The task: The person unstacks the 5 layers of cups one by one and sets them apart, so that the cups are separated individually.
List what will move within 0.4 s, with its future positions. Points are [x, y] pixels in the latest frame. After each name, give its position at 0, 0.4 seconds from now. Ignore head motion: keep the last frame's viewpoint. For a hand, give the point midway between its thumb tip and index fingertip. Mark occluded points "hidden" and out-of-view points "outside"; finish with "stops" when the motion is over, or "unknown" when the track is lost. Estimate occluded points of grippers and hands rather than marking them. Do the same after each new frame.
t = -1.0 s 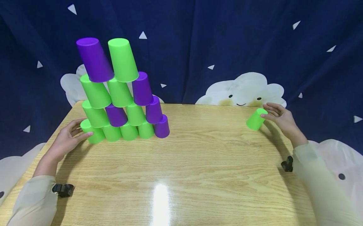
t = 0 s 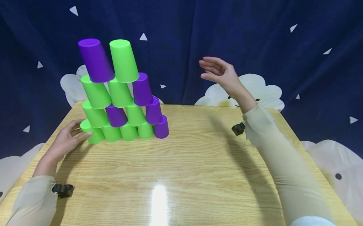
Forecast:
right hand: [205, 68] [166, 51]

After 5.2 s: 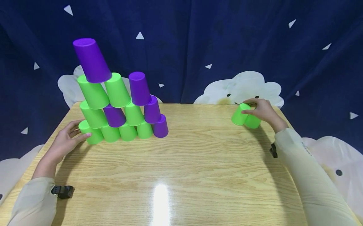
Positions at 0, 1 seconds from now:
right hand: [244, 107] [219, 88]

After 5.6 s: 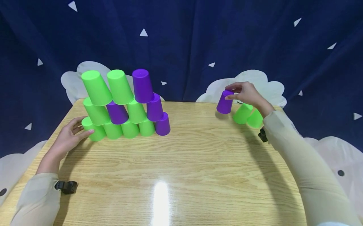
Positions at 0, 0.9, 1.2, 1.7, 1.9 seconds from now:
purple plastic cup: [225, 102] [229, 110] stops
right hand: [227, 94] [232, 103] [232, 102] [231, 94] [226, 90]

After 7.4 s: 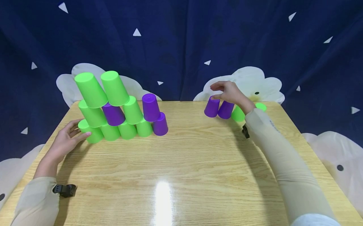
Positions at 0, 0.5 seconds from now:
right hand: [212, 93] [186, 86]

